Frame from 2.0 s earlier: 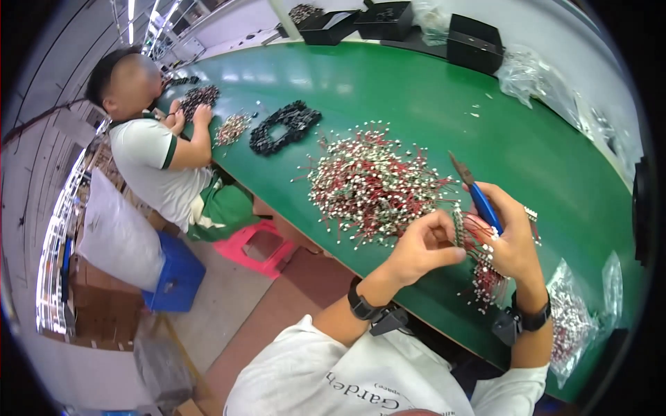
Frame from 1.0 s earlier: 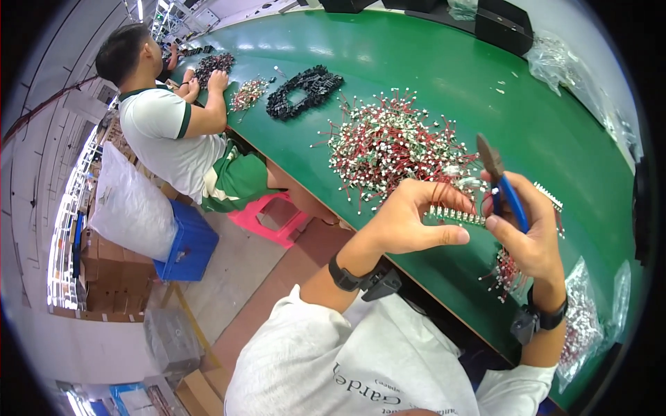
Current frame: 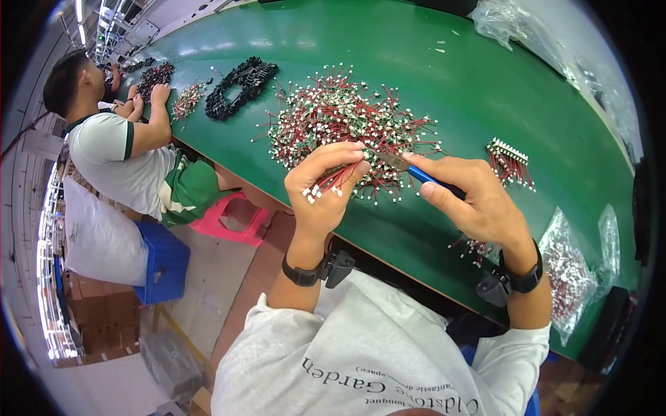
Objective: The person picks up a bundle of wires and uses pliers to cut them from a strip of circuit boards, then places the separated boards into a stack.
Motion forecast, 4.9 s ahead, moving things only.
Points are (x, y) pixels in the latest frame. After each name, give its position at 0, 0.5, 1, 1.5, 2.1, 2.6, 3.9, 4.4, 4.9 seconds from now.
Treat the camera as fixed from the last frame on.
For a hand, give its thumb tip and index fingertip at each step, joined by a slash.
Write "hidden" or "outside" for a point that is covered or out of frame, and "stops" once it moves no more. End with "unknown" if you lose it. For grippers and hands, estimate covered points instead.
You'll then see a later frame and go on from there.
blue-handled cutting pliers: (418, 173) (421, 178) (434, 147) (412, 175) (412, 177) (410, 171) (403, 181) (395, 183) (417, 151)
circuit board strip with red wires: (341, 172) (345, 173) (327, 157) (336, 167) (326, 162) (331, 166) (329, 174) (328, 162) (315, 157)
left hand: (366, 167)/(358, 152) (368, 168)/(363, 157) (349, 153)/(343, 139) (360, 161)/(352, 149) (347, 165)/(341, 150) (357, 163)/(347, 149) (353, 168)/(344, 157) (337, 165)/(335, 153) (328, 159)/(328, 144)
right hand: (429, 190)/(413, 156) (430, 191)/(412, 161) (439, 160)/(429, 132) (423, 190)/(406, 158) (421, 180)/(400, 169) (420, 187)/(405, 154) (417, 191)/(400, 166) (410, 184)/(385, 180) (422, 167)/(415, 143)

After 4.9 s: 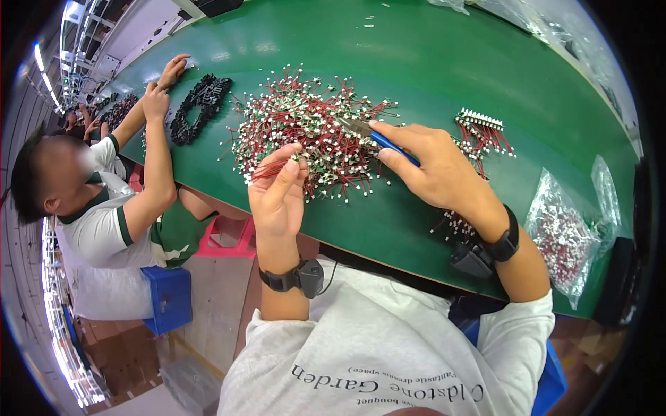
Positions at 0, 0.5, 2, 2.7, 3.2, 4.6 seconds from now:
blue-handled cutting pliers: (381, 139) (361, 173) (385, 139) (363, 180) (382, 130) (367, 177)
circuit board strip with red wires: (276, 166) (291, 179) (282, 169) (292, 172) (282, 160) (293, 169)
left hand: (290, 166)/(287, 151) (311, 169)/(299, 160) (299, 168)/(293, 153) (305, 173)/(298, 159) (293, 162)/(291, 146) (300, 173)/(291, 161)
right hand: (388, 156)/(377, 131) (375, 187)/(355, 158) (388, 151)/(384, 123) (373, 183)/(359, 186) (384, 146)/(374, 131) (377, 184)/(357, 172)

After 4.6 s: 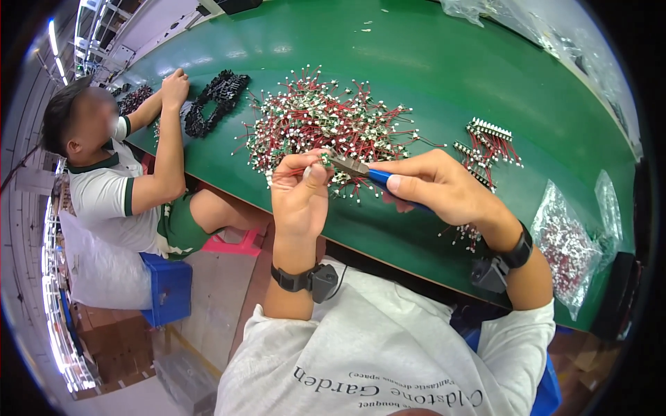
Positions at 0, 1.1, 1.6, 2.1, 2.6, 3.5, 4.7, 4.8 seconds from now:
blue-handled cutting pliers: (379, 177) (379, 178) (375, 176) (377, 162) (367, 177) (444, 89) (487, 75) (481, 85)
circuit board strip with red wires: (307, 166) (318, 179) (297, 170) (305, 168) (306, 176) hidden hidden hidden
circuit board strip with red wires: (490, 134) (490, 134) (490, 134) (490, 134) (490, 134) hidden (441, 135) (448, 144)
left hand: (314, 171)/(306, 158) (330, 174)/(323, 166) (301, 174)/(294, 164) (313, 171)/(308, 154) (317, 173)/(310, 166) (317, 141)/(298, 93) (429, 128)/(439, 99) (438, 132)/(437, 89)
right hand: (389, 183)/(369, 172) (395, 190)/(375, 165) (394, 175)/(367, 162) (389, 175)/(370, 147) (383, 189)/(364, 171) (452, 116)/(451, 80) (484, 111)/(487, 69) (472, 122)/(476, 80)

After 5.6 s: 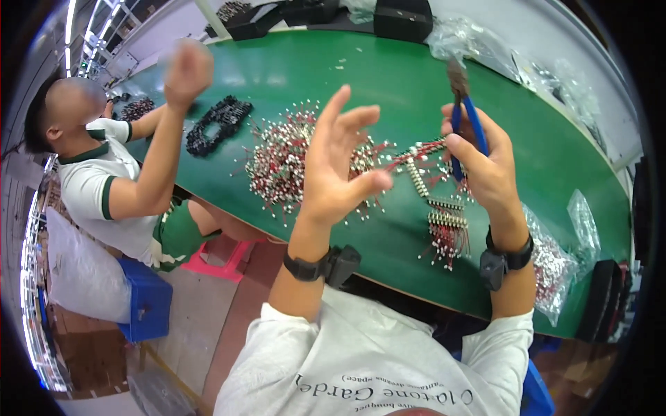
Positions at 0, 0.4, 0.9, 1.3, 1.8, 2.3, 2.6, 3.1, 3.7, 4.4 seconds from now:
blue-handled cutting pliers: (464, 109) (443, 125) (399, 127) (416, 47) (442, 72) (385, 190) (384, 193) (379, 206) (382, 189) (377, 202)
circuit board strip with red wires: (421, 151) (398, 175) (341, 213) (349, 251) (340, 255) (311, 198) (316, 194) (314, 200) (304, 191) (319, 194)
left hand: (404, 185)/(353, 90) (411, 201)/(401, 147) (361, 218)/(359, 199) (365, 260)/(367, 242) (357, 260)/(356, 244) (334, 196)/(327, 181) (341, 191)/(334, 178) (336, 200)/(331, 191) (328, 188)/(321, 177) (329, 194)/(326, 184)
right hand: (450, 138)/(445, 111) (435, 151)/(425, 125) (392, 142)/(394, 108) (418, 54)/(424, 27) (441, 84)/(451, 48) (395, 200)/(380, 176) (395, 204)/(379, 181) (390, 214)/(377, 199) (391, 198)/(379, 174) (384, 213)/(371, 192)

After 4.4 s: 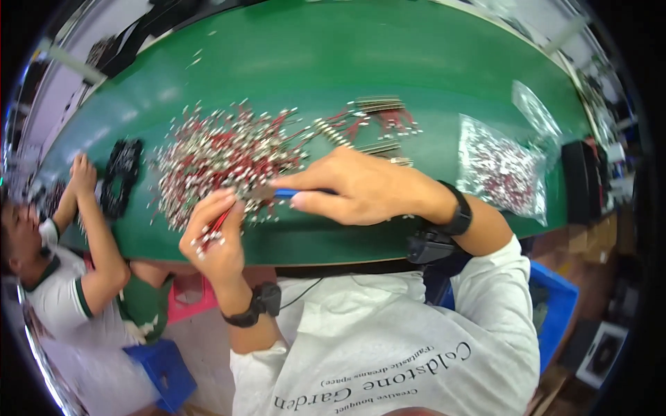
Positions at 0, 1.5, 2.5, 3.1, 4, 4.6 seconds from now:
blue-handled cutting pliers: (286, 192) (282, 189) (282, 187) (280, 152) (270, 155) (280, 195)
circuit board strip with red wires: (221, 218) (219, 215) (220, 212) (207, 218) (204, 217) (218, 220)
left hand: (236, 207)/(227, 200) (240, 199)/(228, 194) (237, 195)/(226, 188) (219, 205)/(211, 193) (214, 206)/(207, 195) (231, 203)/(224, 197)
right hand: (298, 202)/(275, 184) (299, 199)/(271, 180) (299, 195)/(271, 174) (291, 161)/(274, 134) (285, 171)/(268, 148) (297, 205)/(272, 185)

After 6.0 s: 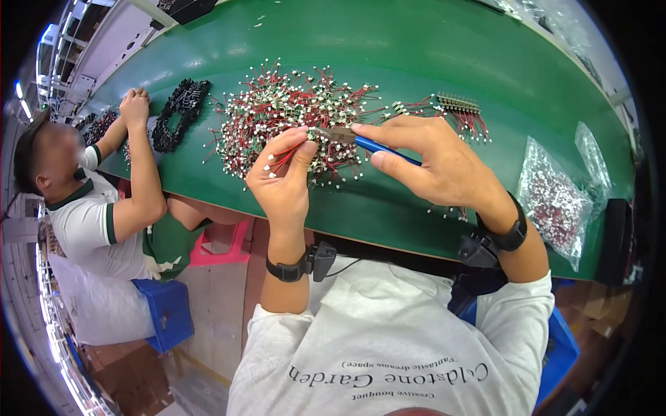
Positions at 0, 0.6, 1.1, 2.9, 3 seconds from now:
blue-handled cutting pliers: (365, 144) (358, 157) (357, 118) (353, 132) (350, 122)
circuit board strip with red wires: (291, 152) (287, 150) (264, 147) (268, 130) (260, 128)
left hand: (313, 145)/(302, 134) (295, 149)/(291, 140) (271, 142)/(271, 132) (265, 137)/(264, 124) (259, 133)/(257, 123)
right hand: (384, 157)/(363, 125) (368, 158)/(349, 155) (365, 131)/(350, 115) (365, 136)/(343, 129) (356, 134)/(339, 118)

